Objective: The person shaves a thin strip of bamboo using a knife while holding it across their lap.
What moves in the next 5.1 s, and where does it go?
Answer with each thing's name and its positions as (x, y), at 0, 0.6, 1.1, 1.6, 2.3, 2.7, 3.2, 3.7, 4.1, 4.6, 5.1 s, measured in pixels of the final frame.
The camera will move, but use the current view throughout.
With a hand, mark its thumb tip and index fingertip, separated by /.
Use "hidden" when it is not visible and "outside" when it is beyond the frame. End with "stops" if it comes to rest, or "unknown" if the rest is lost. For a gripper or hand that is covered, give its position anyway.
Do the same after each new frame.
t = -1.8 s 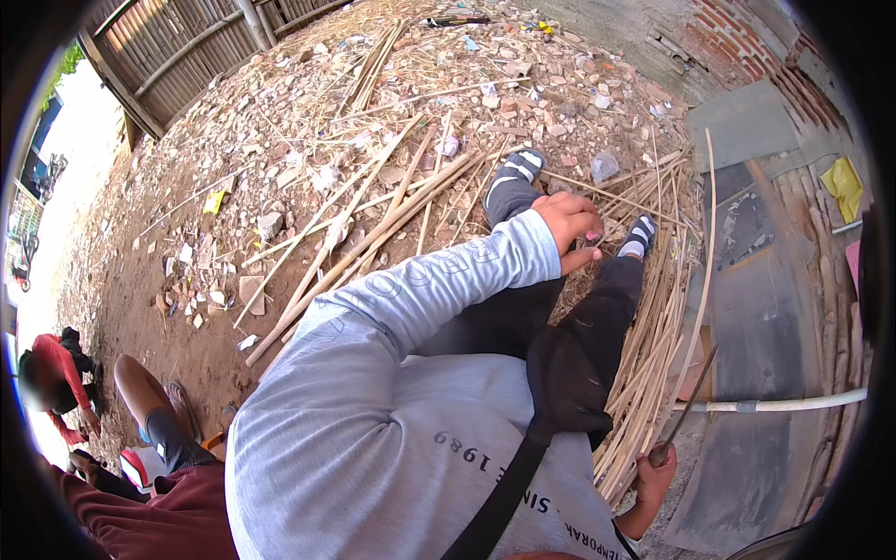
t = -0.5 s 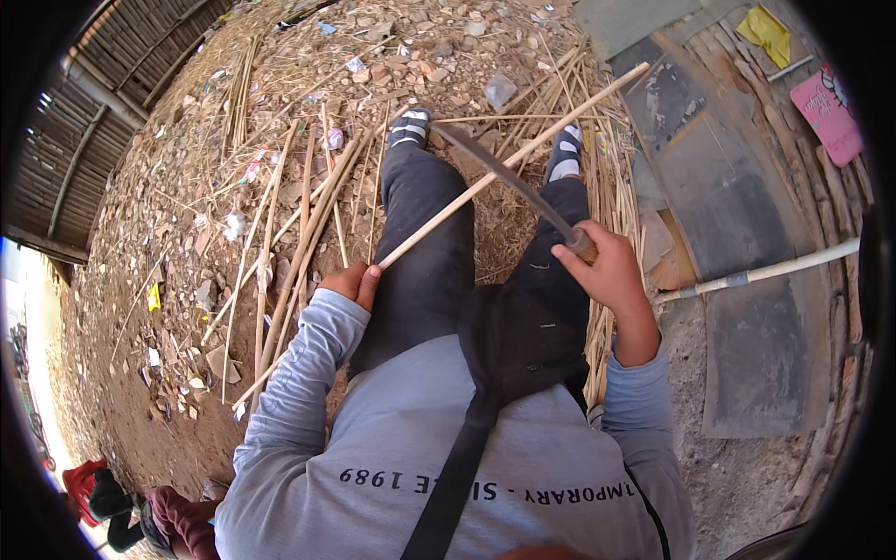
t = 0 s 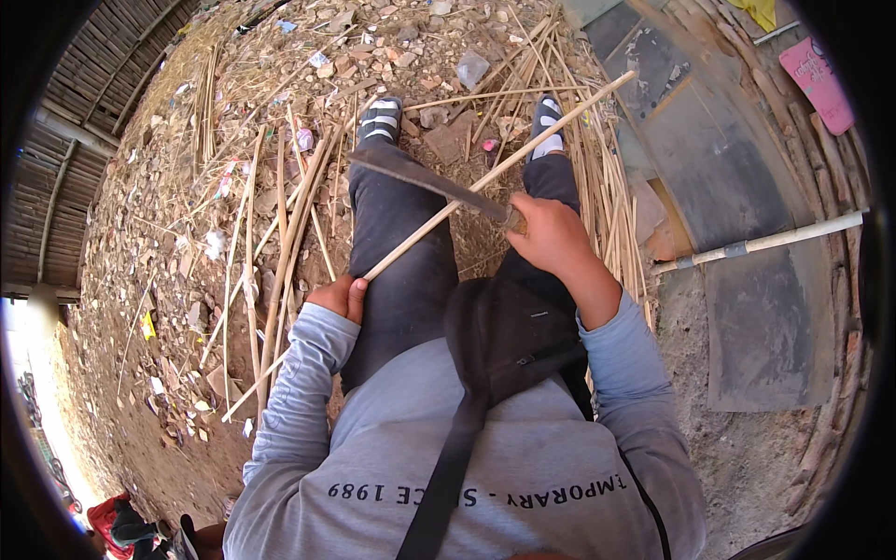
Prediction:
long knife with wooden handle: (440, 185) (496, 136) (469, 157) (450, 183) (451, 166) (468, 168) (464, 166) (525, 135) (527, 142) (486, 170) (471, 169)
right hand: (510, 228)/(520, 210) (526, 199)/(539, 194) (523, 212)/(532, 202) (510, 225)/(520, 211) (510, 218)/(518, 203) (524, 224)/(534, 210) (518, 218)/(528, 207) (539, 191)/(546, 189) (536, 195)/(545, 194) (530, 227)/(547, 214) (522, 224)/(535, 215)

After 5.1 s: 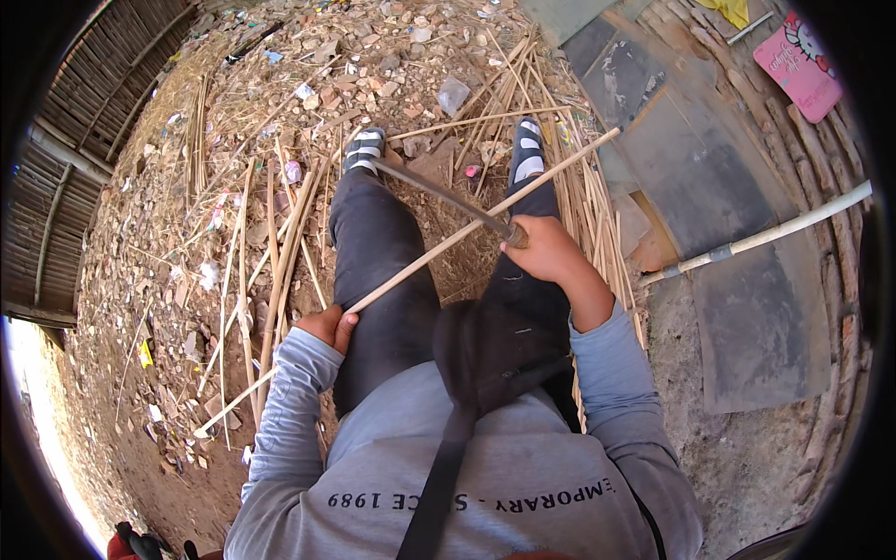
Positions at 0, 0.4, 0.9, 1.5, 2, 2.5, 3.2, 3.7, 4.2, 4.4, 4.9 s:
long knife with wooden handle: (452, 197) (463, 189) (448, 212) (522, 178) (542, 168) (521, 184) (454, 212) (446, 220) (471, 167) (437, 202) (435, 217)
right hand: (504, 248)/(517, 238) (510, 243)/(521, 234) (502, 256)/(513, 244) (529, 224)/(538, 218) (548, 219)/(556, 214) (531, 235)/(541, 230) (507, 261)/(518, 246) (501, 272)/(503, 252) (506, 241)/(515, 231) (493, 251)/(501, 236) (496, 264)/(503, 247)

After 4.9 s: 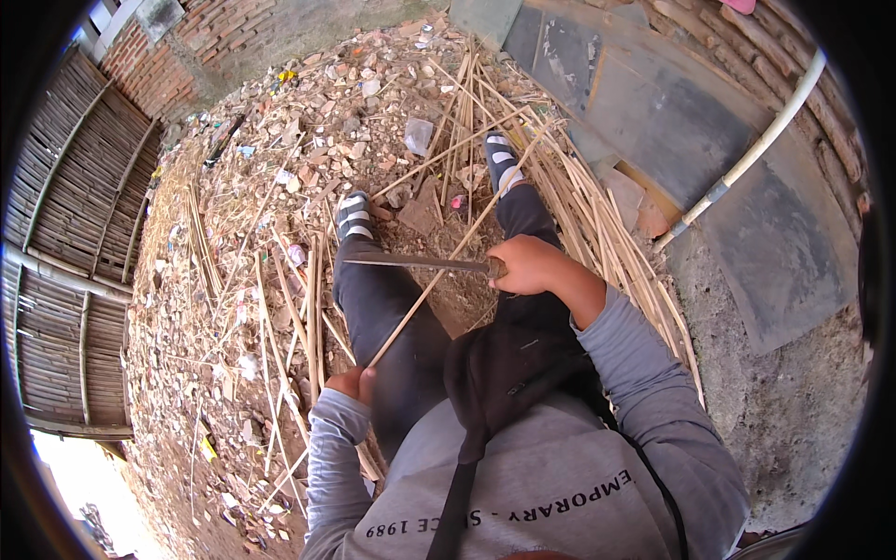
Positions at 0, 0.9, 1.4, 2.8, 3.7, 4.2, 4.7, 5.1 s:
long knife with wooden handle: (426, 262) (435, 248) (473, 208) (422, 253) (442, 243) (462, 211) (442, 232) (443, 226)
thin bamboo strip: (412, 311) (416, 309) (403, 339) (421, 311) stops
right hand: (495, 287)/(498, 269) (503, 278)/(509, 263) (520, 253)/(529, 245) (495, 279)/(500, 262) (502, 286)/(511, 273) (510, 267)/(521, 255) (501, 277)/(512, 264) (499, 271)/(512, 260)

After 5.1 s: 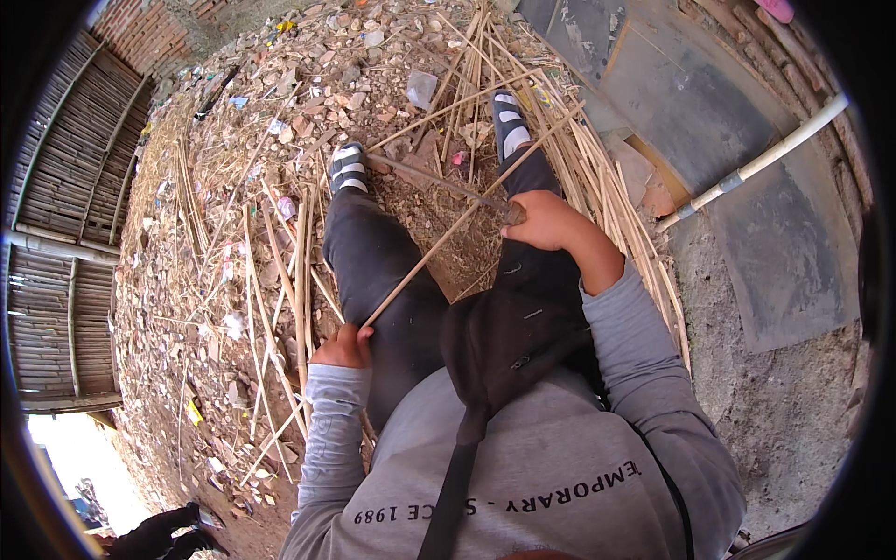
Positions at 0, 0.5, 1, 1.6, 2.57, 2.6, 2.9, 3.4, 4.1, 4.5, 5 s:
long knife with wooden handle: (444, 183) (427, 207) (434, 206) (488, 167) (468, 176) (462, 183) (482, 163) (460, 180) (477, 165) (482, 154) (451, 209)
left hand: (368, 327)/(351, 339) (366, 329)/(350, 340) (365, 330)/(349, 341) (368, 325)/(352, 337) (367, 327)/(350, 338) (367, 327)/(350, 337) (367, 325)/(351, 334) (362, 327)/(349, 336) (363, 323)/(348, 333) (359, 324)/(347, 333) (338, 354)/(328, 367)
right hand: (501, 235)/(515, 224) (492, 246)/(504, 234) (502, 246)/(513, 234) (518, 217)/(528, 211) (515, 238)/(526, 228) (512, 241)/(523, 231) (527, 221)/(535, 213) (519, 227)/(529, 219) (527, 219)/(534, 210) (530, 213)/(538, 208) (521, 237)/(533, 225)

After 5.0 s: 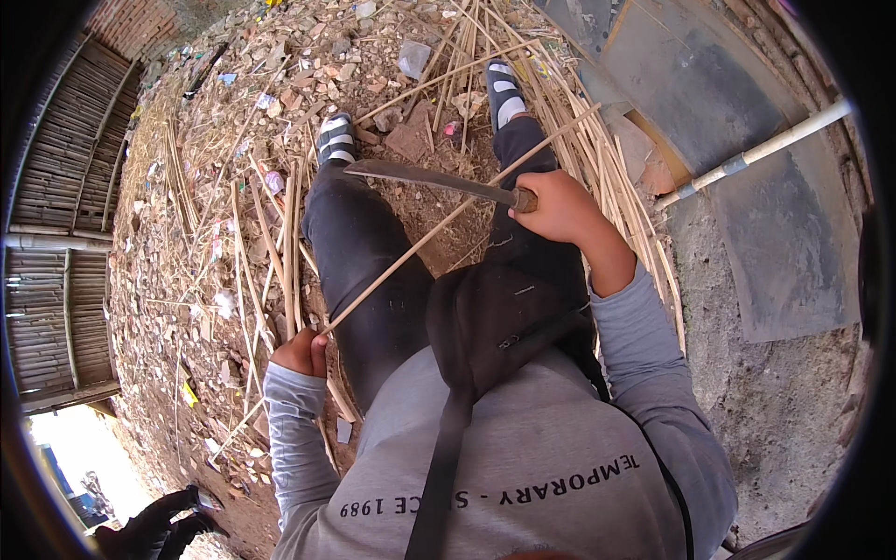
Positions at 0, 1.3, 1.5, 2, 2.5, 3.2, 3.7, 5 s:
long knife with wooden handle: (441, 181) (482, 115) (426, 181) (446, 185) (517, 118) (439, 170) (422, 195) (405, 197)
thin bamboo strip: (396, 263) (395, 259) (396, 259) (400, 259) (395, 263) (385, 258) (387, 262) (389, 233)
left hand: (324, 332)/(315, 346) (324, 327)/(317, 338) (324, 331)/(316, 344) (328, 331)/(319, 344) (339, 319)/(332, 315) (344, 315)/(330, 333) (336, 312)/(326, 330) (336, 315)/(327, 333)
right hand: (515, 211)/(527, 199) (528, 181)/(534, 173) (506, 214)/(514, 203) (527, 211)/(535, 200) (535, 194)/(549, 186) (506, 217)/(518, 204) (497, 221)/(504, 207) (479, 228)/(488, 204)

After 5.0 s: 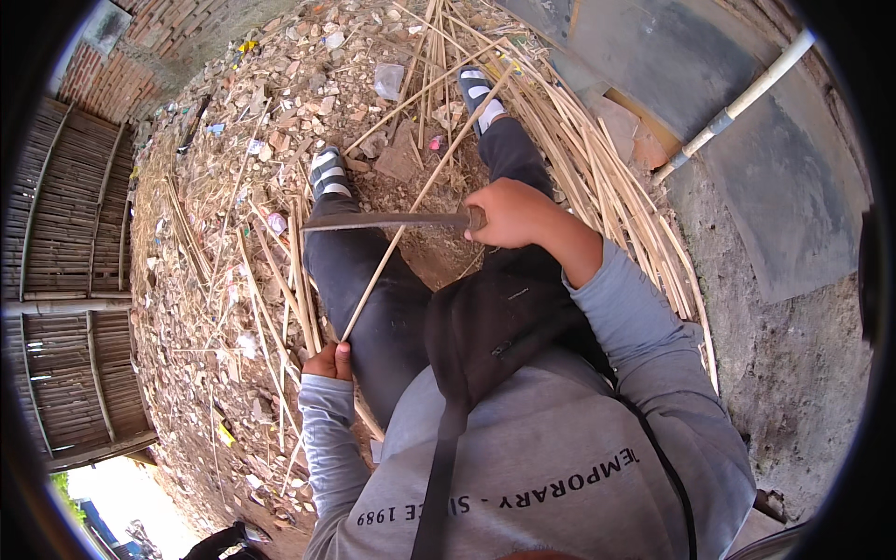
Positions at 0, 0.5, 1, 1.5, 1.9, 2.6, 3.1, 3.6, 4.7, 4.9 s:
long knife with wooden handle: (395, 218) (390, 211) (427, 160) (420, 177) (403, 188) (422, 139) (425, 167) (464, 132) (478, 138) (511, 116)
thin bamboo strip: (388, 255) (387, 254) (386, 267) (384, 271) (384, 265) (379, 273) stops
left hand: (347, 340)/(343, 358) (341, 348)/(339, 363) (349, 330)/(339, 347) (344, 336)/(335, 357) (342, 331)/(336, 354) (342, 327)/(334, 344) (339, 332)/(331, 351) stops
right hand: (471, 237)/(477, 212) (469, 241)/(474, 219) (494, 213)/(499, 198) (496, 212)/(500, 200) (489, 201)/(490, 186) (494, 180)/(496, 168) (505, 187)/(507, 179) (529, 177)/(531, 168) (538, 179)/(542, 168) (548, 169)/(554, 161)

